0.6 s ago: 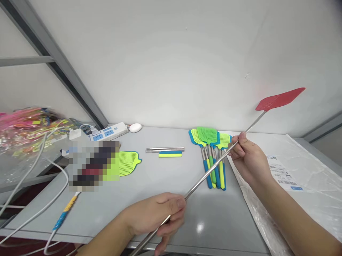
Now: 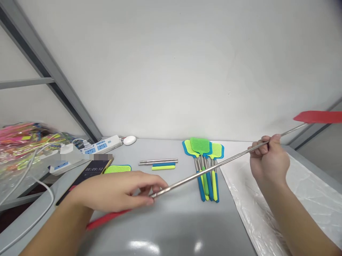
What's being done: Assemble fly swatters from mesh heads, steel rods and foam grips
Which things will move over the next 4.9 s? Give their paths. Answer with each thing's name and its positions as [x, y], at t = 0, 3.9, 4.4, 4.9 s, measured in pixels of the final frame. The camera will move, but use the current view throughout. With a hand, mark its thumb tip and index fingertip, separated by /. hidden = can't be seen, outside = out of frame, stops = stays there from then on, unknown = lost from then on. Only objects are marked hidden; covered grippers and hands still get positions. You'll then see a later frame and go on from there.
red fly swatter: [224, 162] [201, 165] [233, 155] [229, 153]
right hand: [274, 133]/[263, 140] [220, 153]/[214, 160] [225, 151]/[216, 160] [219, 152]/[215, 155]

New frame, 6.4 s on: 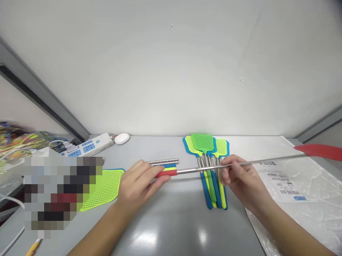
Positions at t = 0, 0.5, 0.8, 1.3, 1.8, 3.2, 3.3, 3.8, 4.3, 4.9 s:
red fly swatter: [238, 164] [233, 162] [240, 171] [219, 155] [220, 155] [221, 158] [219, 160] [218, 162] stops
left hand: [165, 175]/[165, 172] [167, 176]/[164, 174] [182, 186]/[179, 181] [160, 170]/[159, 166] [165, 174]/[162, 170] [177, 185]/[174, 192] [176, 184]/[172, 194] [175, 182]/[169, 193] stops
right hand: [230, 163]/[222, 164] [222, 164]/[220, 165] [213, 175]/[211, 175] [250, 144]/[238, 146] [250, 147]/[241, 148] [217, 154]/[223, 166] [216, 156]/[224, 168] [216, 158]/[224, 170] stops

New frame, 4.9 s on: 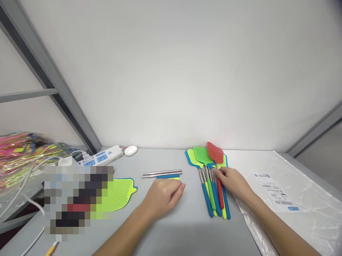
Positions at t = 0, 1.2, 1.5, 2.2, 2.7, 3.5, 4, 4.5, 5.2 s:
steel rod: [162, 171] [163, 172] [163, 171] [163, 160] [198, 189] [237, 166] [236, 166] [228, 168] [217, 171]
neon yellow foam grip: [171, 178] [171, 178] [171, 178] [171, 178] [171, 178] [170, 180] [169, 185] [183, 194] [188, 198]
left hand: [181, 187]/[175, 198] [155, 172]/[157, 177] [154, 170]/[157, 176] [156, 162]/[158, 165] [192, 196]/[196, 188] [167, 185]/[164, 188] [169, 190]/[166, 189] [180, 198]/[183, 199] [190, 198]/[189, 203]
right hand: [214, 168]/[226, 179] [217, 169]/[228, 180] [218, 170]/[227, 181] [218, 172]/[227, 183] [207, 188]/[204, 188] [229, 173]/[221, 171] [228, 173]/[220, 170] [223, 176]/[217, 175] [208, 180]/[207, 186]

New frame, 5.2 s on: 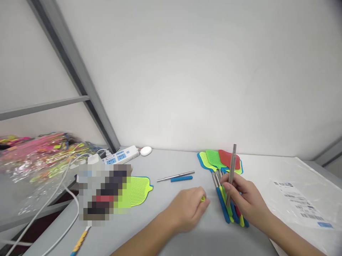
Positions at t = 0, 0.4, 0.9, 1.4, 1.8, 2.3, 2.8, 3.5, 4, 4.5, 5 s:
steel rod: [232, 174] [214, 173] [213, 170] [213, 169] [207, 167] [199, 177] [191, 182] [196, 185] [194, 183] [192, 181] [206, 172]
neon yellow foam grip: [203, 198] [195, 195] [192, 194] [187, 193] [189, 193] [190, 194] [190, 194] [190, 194] [189, 194] [185, 190] [184, 183]
left hand: [206, 199]/[204, 203] [203, 194]/[206, 198] [204, 193]/[205, 200] [204, 192]/[201, 201] [204, 196]/[196, 202] [204, 198]/[193, 202] unknown
right hand: [224, 183]/[223, 188] [201, 181]/[202, 189] [200, 181]/[200, 187] [196, 178]/[197, 187] [194, 178]/[195, 186] [193, 164]/[188, 168] [188, 164]/[188, 180] [193, 163]/[184, 150] [188, 170]/[182, 176] [191, 170]/[186, 179] [225, 157]/[216, 161]

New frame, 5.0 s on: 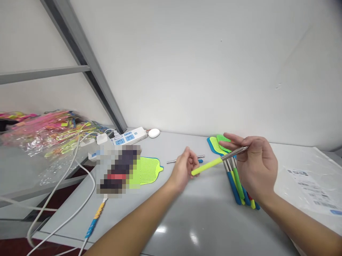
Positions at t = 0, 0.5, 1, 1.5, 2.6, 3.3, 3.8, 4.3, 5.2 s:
steel rod: [226, 156] [207, 171] [205, 170] [204, 165] [120, 202] [151, 202] [188, 205] [189, 214] [220, 229]
neon yellow foam grip: [206, 166] [188, 168] [188, 168] [192, 167] [123, 233] [146, 230] [182, 238] [180, 243] [205, 242]
neon yellow mesh head: [145, 171] [145, 171] [145, 171] [145, 171] [175, 215] [210, 217] [208, 213] [258, 219] [267, 206]
left hand: [188, 147]/[196, 163] [169, 135]/[180, 149] [174, 136]/[186, 153] [196, 156]/[192, 164] [122, 202]/[131, 218] [152, 210]/[159, 200] [189, 215]/[189, 207] [189, 220]/[193, 219] [217, 244]/[222, 244]
right hand: [253, 141]/[241, 145] [223, 175]/[221, 176] [214, 171]/[212, 175] [212, 166]/[208, 165] [180, 243]/[181, 232] [206, 249]/[208, 223] [205, 240]/[211, 196] [269, 218]/[258, 208] [271, 221]/[263, 228]

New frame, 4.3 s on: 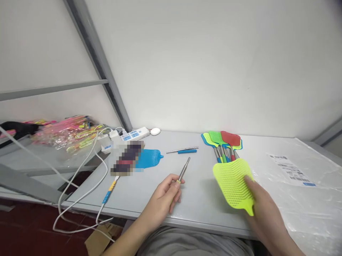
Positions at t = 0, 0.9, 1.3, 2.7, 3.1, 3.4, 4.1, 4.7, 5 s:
steel rod: [180, 178] [203, 188] [204, 188] [198, 192] [199, 192] [200, 195] [199, 194] [205, 188] [205, 165]
neon yellow foam grip: [173, 197] [191, 196] [190, 197] hidden hidden hidden [185, 200] hidden hidden
neon yellow mesh head: [235, 183] [240, 171] [240, 171] [243, 181] [238, 176] [241, 179] [240, 177] [251, 166] [263, 150]
left hand: [179, 180]/[184, 184] [200, 195]/[205, 198] [199, 196]/[204, 198] [194, 197]/[198, 204] [195, 196]/[197, 204] [195, 199]/[198, 208] [195, 199]/[199, 200] [203, 190]/[206, 203] [203, 167]/[207, 176]
right hand: [240, 178]/[235, 176] [241, 179]/[237, 187] [242, 179]/[238, 189] [237, 189]/[238, 199] [237, 184]/[230, 192] [237, 187]/[235, 191] [235, 185]/[235, 194] [245, 178]/[240, 187] [255, 158]/[247, 166]

